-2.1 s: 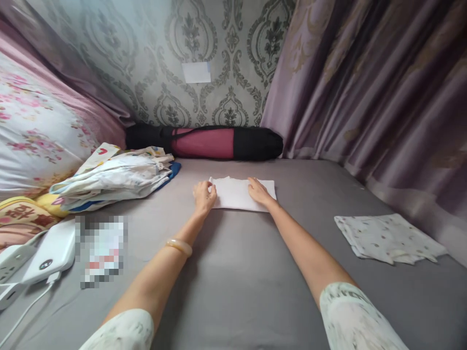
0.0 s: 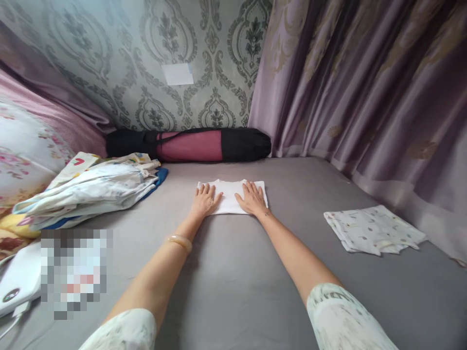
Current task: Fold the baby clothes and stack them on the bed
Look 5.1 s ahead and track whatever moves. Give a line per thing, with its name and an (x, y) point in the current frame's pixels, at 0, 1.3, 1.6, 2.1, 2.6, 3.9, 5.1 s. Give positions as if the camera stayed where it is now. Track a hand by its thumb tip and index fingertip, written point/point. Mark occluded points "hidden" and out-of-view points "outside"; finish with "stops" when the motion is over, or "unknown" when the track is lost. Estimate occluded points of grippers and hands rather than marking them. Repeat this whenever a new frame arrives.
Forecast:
left hand: (221, 195)/(215, 187) (213, 195)/(204, 187) (219, 193)/(212, 184) (219, 195)/(213, 187) (225, 197)/(219, 188) (212, 199)/(211, 194) (199, 198)/(202, 193)
right hand: (236, 194)/(243, 184) (245, 195)/(254, 185) (241, 191)/(248, 181) (241, 194)/(248, 185) unknown

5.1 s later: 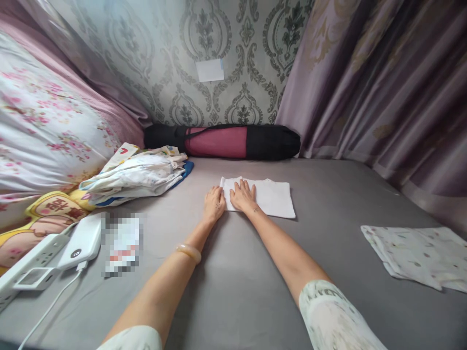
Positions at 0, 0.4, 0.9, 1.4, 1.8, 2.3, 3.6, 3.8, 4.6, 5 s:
left hand: (221, 194)/(224, 189) (215, 192)/(219, 186) (213, 187)/(214, 182) (232, 195)/(231, 185) (235, 199)/(234, 190) (235, 199)/(234, 190) (236, 199)/(232, 190) (236, 189)/(231, 186) (227, 182)/(229, 180) (226, 175)/(227, 174)
right hand: (230, 189)/(234, 182) (221, 189)/(224, 182) (216, 192)/(217, 182) (234, 189)/(236, 182) (237, 192)/(238, 184) (250, 193)/(252, 185) unknown

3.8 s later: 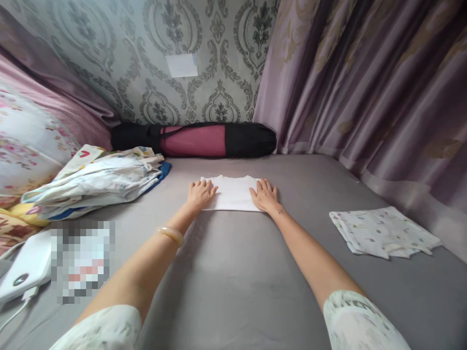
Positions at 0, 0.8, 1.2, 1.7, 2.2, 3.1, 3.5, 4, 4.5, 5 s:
plain white baby garment: (234, 193) (233, 194) (234, 189) (233, 188) (232, 212) (234, 208) stops
left hand: (217, 188)/(212, 185) (208, 181)/(210, 179) (205, 175)/(207, 173) (194, 183)/(200, 181) (192, 225)/(205, 223) (229, 204)/(228, 195) (227, 201)/(222, 195) (221, 202)/(218, 197) (212, 202)/(209, 194) (218, 200)/(212, 190)
right hand: (251, 188)/(257, 182) (259, 182)/(258, 179) (262, 177)/(260, 170) (274, 187)/(267, 186) (276, 224)/(264, 220) (233, 206)/(230, 194) (238, 201)/(238, 192) (248, 199)/(252, 191) (255, 199)/(260, 190) (249, 197)/(251, 188)

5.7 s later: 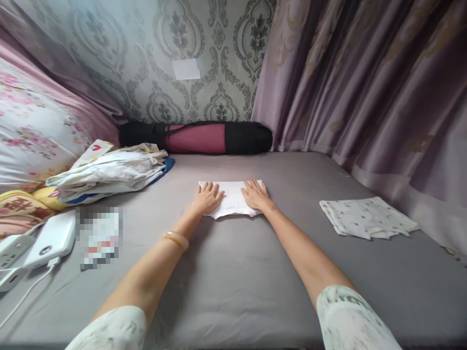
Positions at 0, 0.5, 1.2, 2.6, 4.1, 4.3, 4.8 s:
left hand: (223, 193)/(220, 186) (230, 195)/(225, 187) (224, 195)/(222, 190) (192, 195)/(195, 190) (212, 202)/(211, 192) stops

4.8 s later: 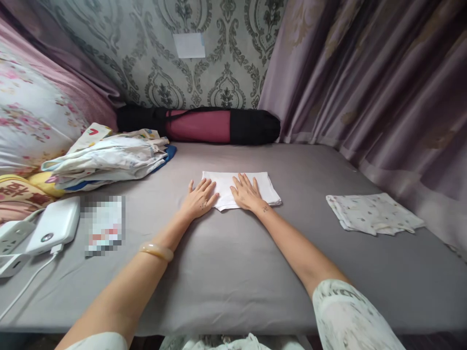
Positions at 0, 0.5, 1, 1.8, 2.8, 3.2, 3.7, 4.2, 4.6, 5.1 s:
plain white baby garment: (238, 190) (238, 190) (238, 190) (240, 191) (233, 191) (276, 191) (375, 203) (382, 203) (378, 207) (371, 208)
left hand: (217, 195)/(217, 184) (217, 195)/(217, 184) (217, 195)/(217, 184) (215, 193)/(214, 184) (210, 181)/(202, 181) (250, 170)/(246, 169) (338, 188)/(327, 189) (348, 200)/(338, 199) (342, 203)/(336, 200) (341, 204)/(335, 211)
right hand: (232, 187)/(234, 178) (241, 185)/(243, 176) (246, 186)/(248, 177) (269, 181)/(267, 174) (265, 185)/(266, 186) (301, 187)/(300, 187) (402, 191)/(400, 193) (424, 192)/(416, 191) (418, 193)/(416, 192) (405, 202)/(406, 198)

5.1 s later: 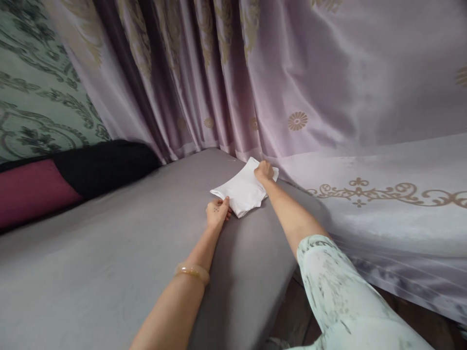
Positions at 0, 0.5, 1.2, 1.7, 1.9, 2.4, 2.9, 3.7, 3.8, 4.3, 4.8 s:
left hand: (228, 197)/(228, 205) (230, 200)/(229, 205) (230, 201)/(227, 207) (229, 204)/(229, 203) (229, 205)/(230, 206) (225, 210)/(231, 205) (202, 222)/(209, 217) outside outside unknown
right hand: (261, 169)/(261, 166) (258, 175)/(260, 168) (257, 174)/(257, 175) (238, 177)/(239, 174) (237, 181)/(238, 177) (230, 188)/(228, 181) (224, 197)/(221, 190) (198, 217)/(194, 209) (190, 224)/(187, 216) (162, 252)/(160, 241) (163, 250)/(160, 239)

